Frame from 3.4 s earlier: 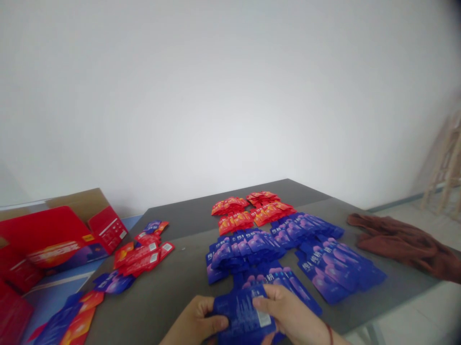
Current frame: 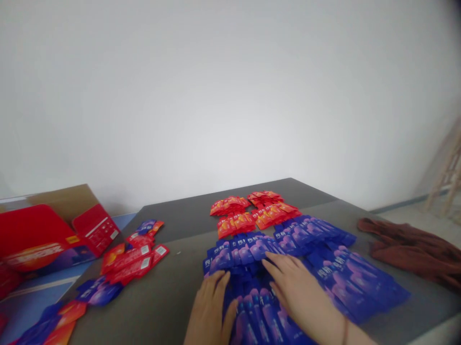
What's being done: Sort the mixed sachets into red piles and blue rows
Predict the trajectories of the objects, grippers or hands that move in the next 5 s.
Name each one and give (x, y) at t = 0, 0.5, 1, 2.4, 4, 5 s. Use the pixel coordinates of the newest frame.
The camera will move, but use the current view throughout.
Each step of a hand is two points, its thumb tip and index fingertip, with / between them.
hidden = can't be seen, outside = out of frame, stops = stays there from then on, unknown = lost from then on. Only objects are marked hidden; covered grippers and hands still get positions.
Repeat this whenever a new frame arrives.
red sachet: (131, 271) (131, 271) (131, 274) (188, 269) (225, 229) (221, 229)
red sachet: (156, 257) (156, 257) (156, 257) (156, 257) (154, 262) (204, 269)
left hand: (232, 304)/(232, 279) (211, 286)/(219, 265) (133, 281)/(145, 268) (192, 258)/(195, 264) (150, 278)/(150, 267) (191, 265)/(189, 275)
right hand: (275, 277)/(263, 262) (220, 270)/(212, 262) (146, 274)/(147, 271) (191, 310)/(183, 286) (221, 237)/(218, 228) unknown

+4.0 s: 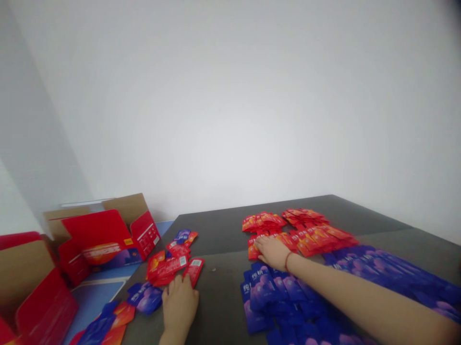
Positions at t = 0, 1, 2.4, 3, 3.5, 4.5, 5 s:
red sachet: (192, 274) (249, 295) (246, 302) (271, 244) (269, 245) (265, 246) (265, 246)
red sachet: (169, 268) (169, 268) (169, 268) (169, 268) (169, 268) (176, 264) (219, 276)
left hand: (188, 290)/(188, 278) (234, 286)/(230, 298) unknown

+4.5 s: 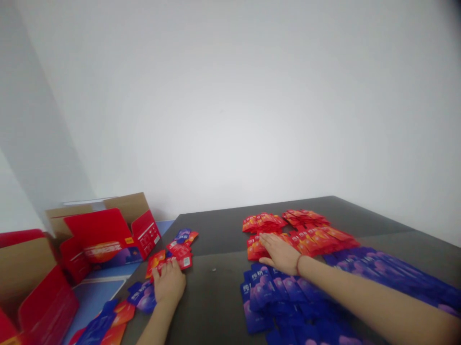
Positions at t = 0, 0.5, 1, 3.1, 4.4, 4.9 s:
red sachet: (177, 264) (220, 276) (259, 283) (274, 249) hidden hidden
pile of mixed red and blue sachets: (162, 263) (162, 263) (162, 263) (170, 260) (193, 259) (191, 282)
left hand: (178, 273)/(177, 262) (205, 282)/(213, 279) (244, 275)/(237, 289) unknown
right hand: (259, 260)/(259, 239) (241, 295)/(231, 259) (263, 274)/(258, 271) (165, 262)/(171, 246) (198, 263)/(200, 253) unknown

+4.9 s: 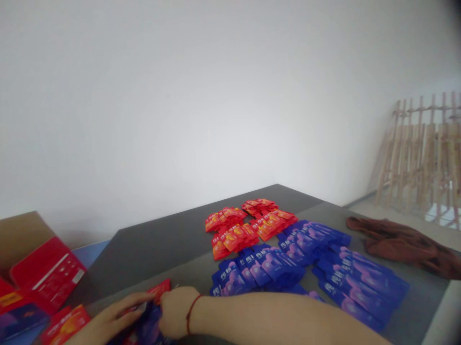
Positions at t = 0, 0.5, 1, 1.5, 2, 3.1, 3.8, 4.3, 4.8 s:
pile of mixed red and blue sachets: (144, 320) outside outside hidden hidden hidden hidden hidden hidden
blue sachet: hidden (128, 336) outside (217, 319) (276, 309) outside outside outside outside

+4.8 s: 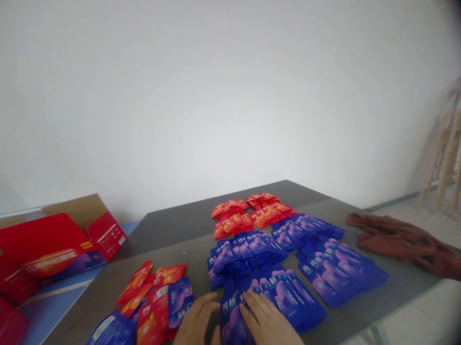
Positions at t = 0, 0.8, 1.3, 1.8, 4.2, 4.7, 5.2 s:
blue sachet: (181, 302) (187, 303) (195, 302) (238, 277) (229, 318) stops
blue sachet: (113, 332) (113, 332) (113, 332) (113, 332) (113, 332) (137, 325) (161, 318)
right hand: (246, 329)/(239, 307) (235, 324)/(224, 294) (208, 314)/(209, 261) (238, 268)/(238, 274) (284, 314)/(264, 299) (246, 313)/(232, 290) (224, 320)/(212, 284)

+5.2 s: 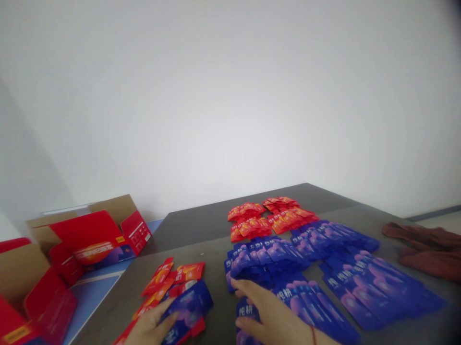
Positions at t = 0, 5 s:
left hand: (180, 308)/(184, 306) (189, 328)/(194, 295)
right hand: (243, 324)/(230, 286) (195, 332)/(194, 296)

